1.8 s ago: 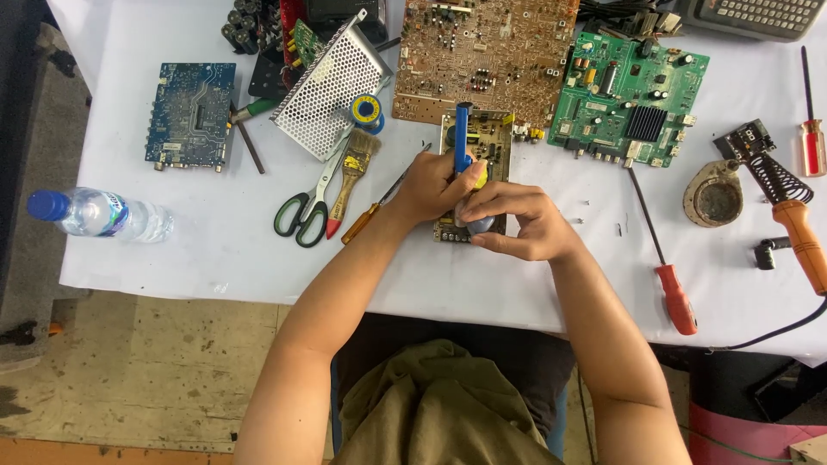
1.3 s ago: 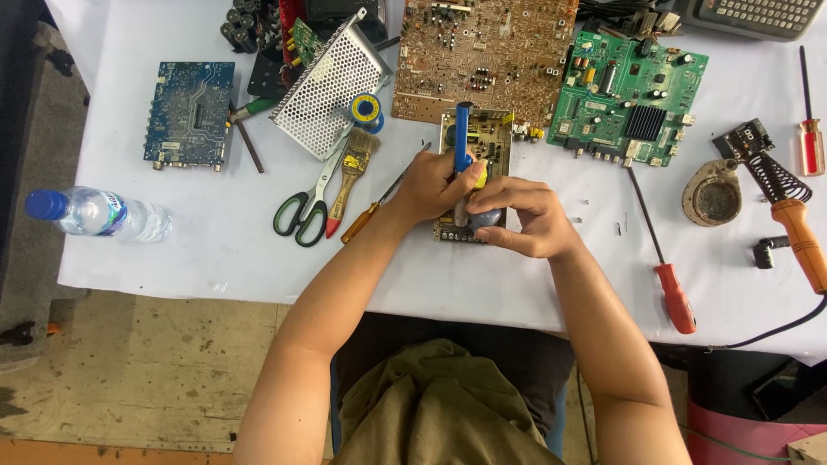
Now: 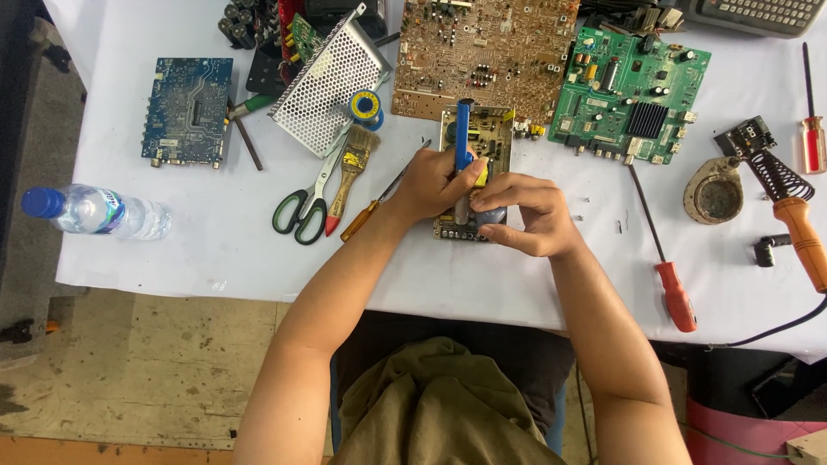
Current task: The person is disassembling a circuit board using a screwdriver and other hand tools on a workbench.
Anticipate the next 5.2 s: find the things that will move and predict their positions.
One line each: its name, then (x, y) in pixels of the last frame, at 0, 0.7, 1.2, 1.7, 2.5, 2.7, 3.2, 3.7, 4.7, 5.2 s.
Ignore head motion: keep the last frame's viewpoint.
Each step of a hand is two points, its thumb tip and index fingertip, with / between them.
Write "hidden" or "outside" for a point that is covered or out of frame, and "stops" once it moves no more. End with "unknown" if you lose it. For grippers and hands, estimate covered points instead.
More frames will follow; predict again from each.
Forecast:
blue-handled screwdriver: (490, 217) (511, 209) (493, 228) (498, 225) (550, 193) (538, 197) (556, 185) (570, 170) (498, 202) (486, 213)
right hand: (478, 229)/(479, 213) (503, 223)/(496, 208) (480, 242)/(475, 231) (487, 240)/(481, 230) (533, 195)/(526, 192) (521, 201)/(516, 199) (537, 183)/(532, 179) (552, 164)/(548, 162) (486, 198)/(480, 187) (468, 217)/(468, 200)

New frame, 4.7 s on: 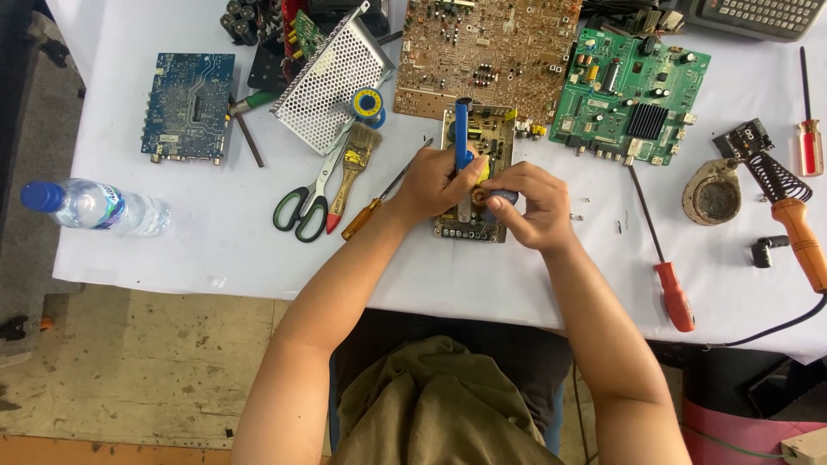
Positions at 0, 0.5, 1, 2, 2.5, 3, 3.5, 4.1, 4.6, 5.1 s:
blue-handled screwdriver: (501, 199) (489, 210) (485, 221) (474, 225) (477, 228) (482, 214) (478, 220) (480, 225) (480, 215) (492, 204)
right hand: (489, 195)/(483, 184) (471, 213)/(471, 197) (473, 225)/(466, 211) (477, 241)/(468, 233) (467, 247)/(467, 231) (478, 225)/(466, 202) (470, 231)/(460, 216) (465, 238)/(467, 222) (463, 218)/(465, 204) (480, 206)/(478, 193)

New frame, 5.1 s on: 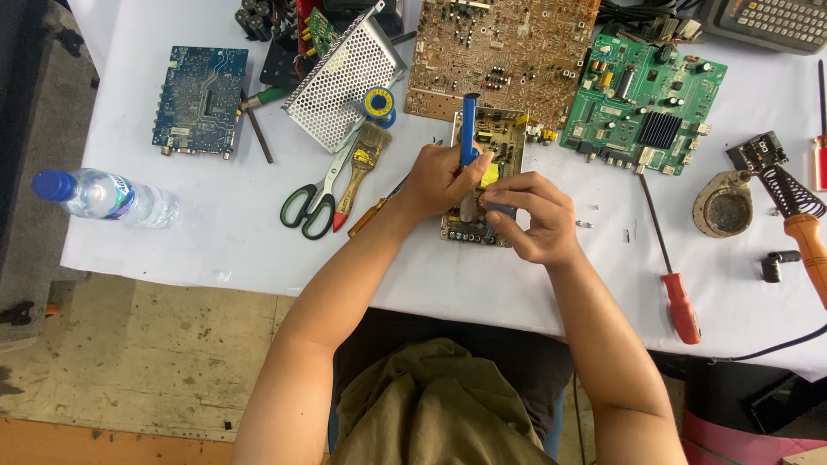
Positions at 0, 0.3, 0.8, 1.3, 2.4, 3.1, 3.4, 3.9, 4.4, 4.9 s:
blue-handled screwdriver: (500, 209) (528, 191) (577, 163) (540, 182) (483, 222) (478, 222) (481, 229) (482, 226) (477, 225) (475, 217)
right hand: (488, 210)/(487, 197) (524, 188)/(520, 177) (564, 153)/(560, 146) (534, 179)/(537, 165) (462, 239)/(474, 221) (481, 242)/(475, 231) (485, 234)/(473, 226) (483, 239)/(469, 216) (470, 238)/(470, 218) (480, 227)/(462, 224)

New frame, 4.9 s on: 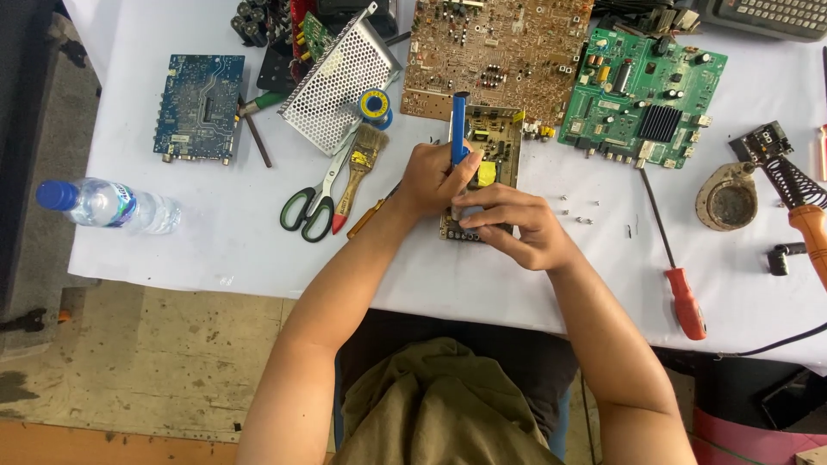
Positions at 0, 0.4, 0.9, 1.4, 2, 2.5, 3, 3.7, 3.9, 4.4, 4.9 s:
right hand: (476, 227)/(459, 224) (459, 232)/(455, 214) (466, 225)/(465, 206) (456, 240)/(454, 227) (453, 243)/(454, 231) (459, 239)/(458, 224) (467, 233)/(467, 219) (459, 240)/(458, 226) stops

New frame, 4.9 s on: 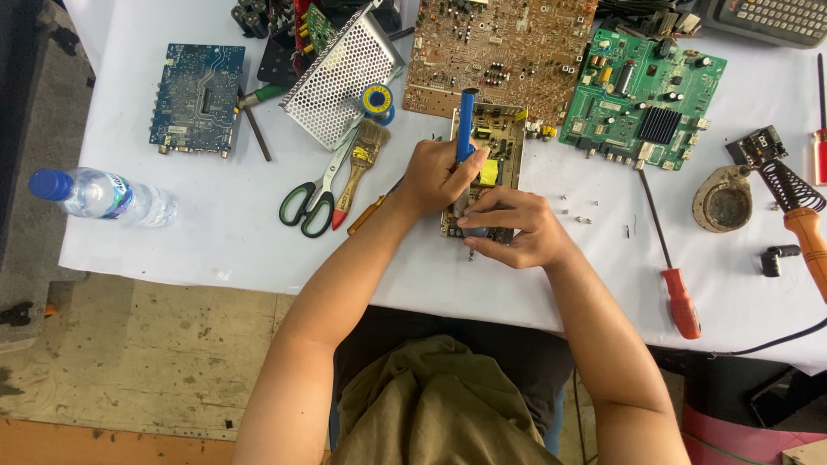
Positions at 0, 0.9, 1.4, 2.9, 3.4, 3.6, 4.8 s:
blue-handled screwdriver: (474, 230) (554, 183) (577, 164) (484, 217) (480, 218) (476, 219) (476, 229)
small metal screw: (470, 258) (534, 226) (561, 212) hidden hidden hidden hidden
right hand: (463, 237)/(462, 225) (541, 184)/(549, 169) (566, 160)/(567, 145) (473, 218)/(479, 206) (470, 223)/(472, 212) (466, 230)/(468, 213) (470, 250)/(461, 224)

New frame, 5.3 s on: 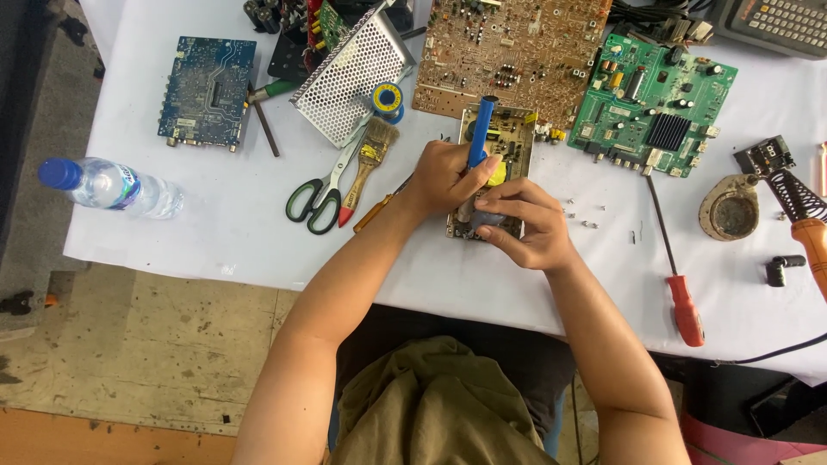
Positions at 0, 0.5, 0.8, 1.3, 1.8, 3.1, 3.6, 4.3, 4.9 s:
blue-handled screwdriver: (487, 220) (540, 185) (592, 162) (605, 158) (496, 211) (467, 225) (468, 230) (469, 224) (469, 230)
right hand: (477, 227)/(479, 206) (533, 189)/(537, 167) (587, 157)/(588, 142) (598, 153)/(606, 132) (482, 220)/(499, 200) (467, 240)/(463, 231) (461, 246)/(465, 229) (468, 240)/(460, 229) (461, 241)/(458, 224)

